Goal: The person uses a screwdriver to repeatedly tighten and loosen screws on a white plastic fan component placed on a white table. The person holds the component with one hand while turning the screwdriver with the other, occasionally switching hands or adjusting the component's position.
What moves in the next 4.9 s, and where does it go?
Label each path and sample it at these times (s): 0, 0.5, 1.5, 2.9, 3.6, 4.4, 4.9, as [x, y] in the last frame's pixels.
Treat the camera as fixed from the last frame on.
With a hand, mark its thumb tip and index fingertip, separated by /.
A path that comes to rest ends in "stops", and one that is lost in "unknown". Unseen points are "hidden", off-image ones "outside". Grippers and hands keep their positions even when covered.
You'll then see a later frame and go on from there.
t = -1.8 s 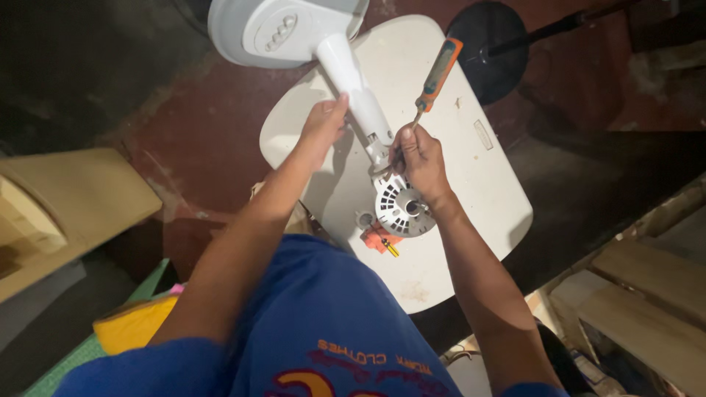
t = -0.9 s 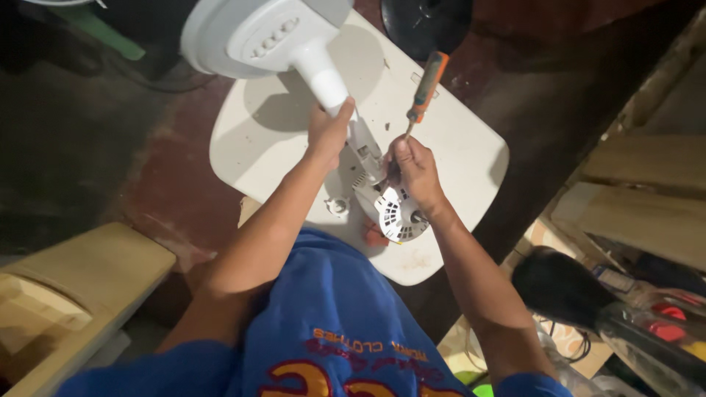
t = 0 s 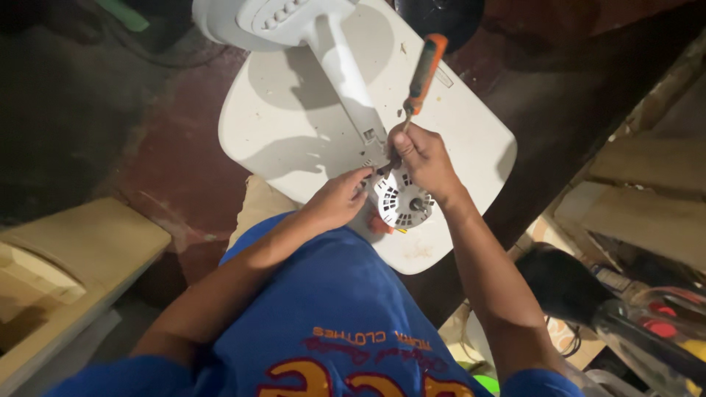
white plastic fan body with base and motor: [349, 90] [306, 91] [303, 84] [307, 64] [309, 63] stops
orange and grey screwdriver: [413, 105] [336, 209] [235, 199] [250, 187] [253, 193] [249, 203] [245, 205]
left hand: [364, 192]/[370, 171] [334, 168]/[342, 187] [332, 180]/[324, 171] [352, 180]/[395, 159] [350, 179]/[391, 157] stops
right hand: [395, 133]/[391, 149] [338, 208]/[331, 179] [289, 195]/[289, 182] [301, 176]/[300, 165] [309, 177]/[304, 170] [303, 177]/[302, 174] [298, 181]/[299, 174]

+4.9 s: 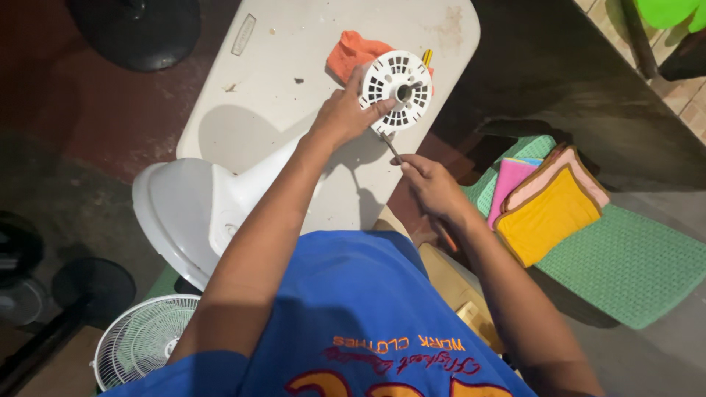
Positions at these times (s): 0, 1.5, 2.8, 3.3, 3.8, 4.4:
orange and grey screwdriver: [434, 213] [375, 221] [380, 221] [394, 221] [417, 216] [426, 212]
left hand: [395, 105]/[358, 64] [393, 107]/[359, 68] [387, 109]/[362, 69] [375, 136]/[360, 65] stops
right hand: [404, 165]/[393, 164] [377, 168]/[372, 160] [379, 165]/[369, 159] [383, 164]/[377, 158] [398, 160]/[394, 154] [399, 159]/[389, 159]

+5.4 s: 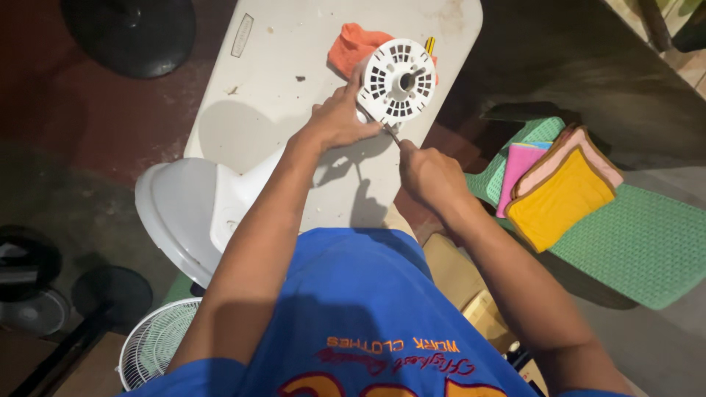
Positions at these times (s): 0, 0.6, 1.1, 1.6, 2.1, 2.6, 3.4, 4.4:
orange and grey screwdriver: [439, 205] [425, 205] [446, 190] [467, 175] [467, 170] [444, 180] [454, 178] hidden
right hand: [406, 156]/[406, 152] [406, 148]/[397, 147] [413, 156]/[410, 142] [422, 151]/[414, 143] [418, 151]/[415, 143] [417, 166]/[405, 143] [409, 151]/[409, 144] [382, 124]/[394, 138]

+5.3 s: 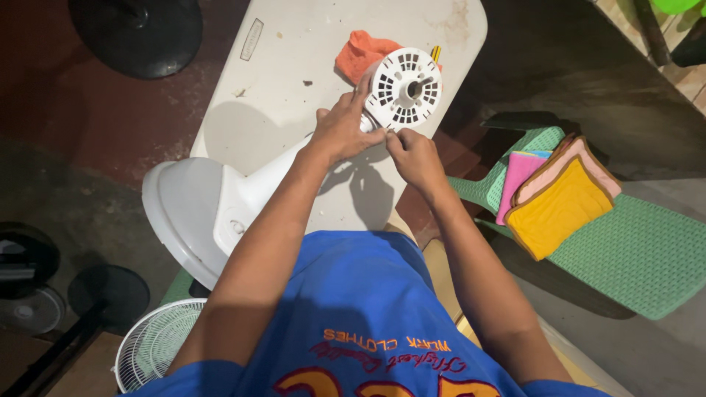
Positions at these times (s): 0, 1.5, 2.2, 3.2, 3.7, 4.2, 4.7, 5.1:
orange and grey screwdriver: hidden [437, 211] [386, 220] [378, 221] [368, 216] [391, 217] [352, 210] [378, 212]
left hand: [383, 139]/[366, 70] [382, 137]/[364, 71] [382, 137]/[365, 70] [381, 132]/[367, 74] [391, 104]/[366, 65] [388, 105]/[370, 65] stops
right hand: [389, 136]/[397, 146] [396, 147]/[407, 150] [385, 145]/[372, 146] [385, 144]/[372, 141] [384, 139]/[371, 138] [388, 138]/[378, 139] [381, 136]/[368, 139] [380, 136]/[372, 137]

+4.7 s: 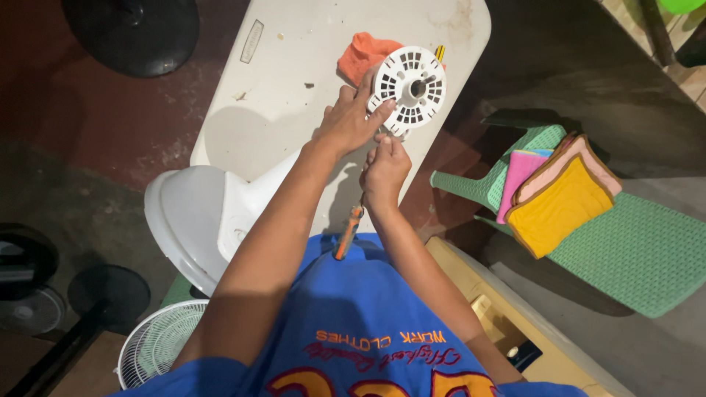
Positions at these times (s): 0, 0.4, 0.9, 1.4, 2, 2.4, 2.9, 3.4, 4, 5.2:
orange and grey screwdriver: [357, 212] [384, 214] [358, 210] [355, 214] [349, 207] [384, 214] [367, 216] [357, 213] stops
left hand: [391, 106]/[372, 65] [389, 108]/[368, 68] [390, 105]/[369, 68] [387, 106]/[366, 67] [389, 106]/[368, 67] [387, 106]/[367, 67] [386, 105]/[366, 67] [387, 105]/[366, 68] [391, 122]/[363, 64] [396, 123]/[364, 68]

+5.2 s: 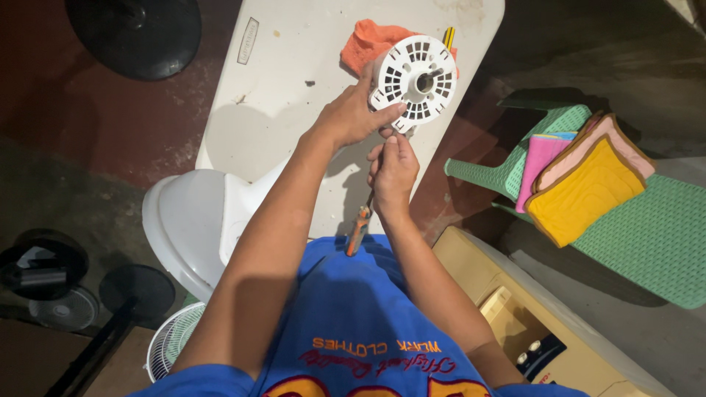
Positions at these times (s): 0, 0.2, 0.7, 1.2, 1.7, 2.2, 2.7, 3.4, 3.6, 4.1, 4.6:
orange and grey screwdriver: [365, 212] [366, 211] [366, 209] [366, 212] [367, 213] [367, 214] [369, 215] [446, 194] [431, 204] [384, 216] [364, 181]
right hand: [392, 138]/[379, 132] [393, 137]/[382, 133] [394, 138]/[381, 132] [397, 137]/[383, 134] [395, 139]/[383, 133] [394, 138]/[382, 132] [396, 138]/[383, 134] [406, 126]/[393, 136] [405, 132]/[394, 138] [405, 135]/[389, 145] [400, 127]/[392, 128]

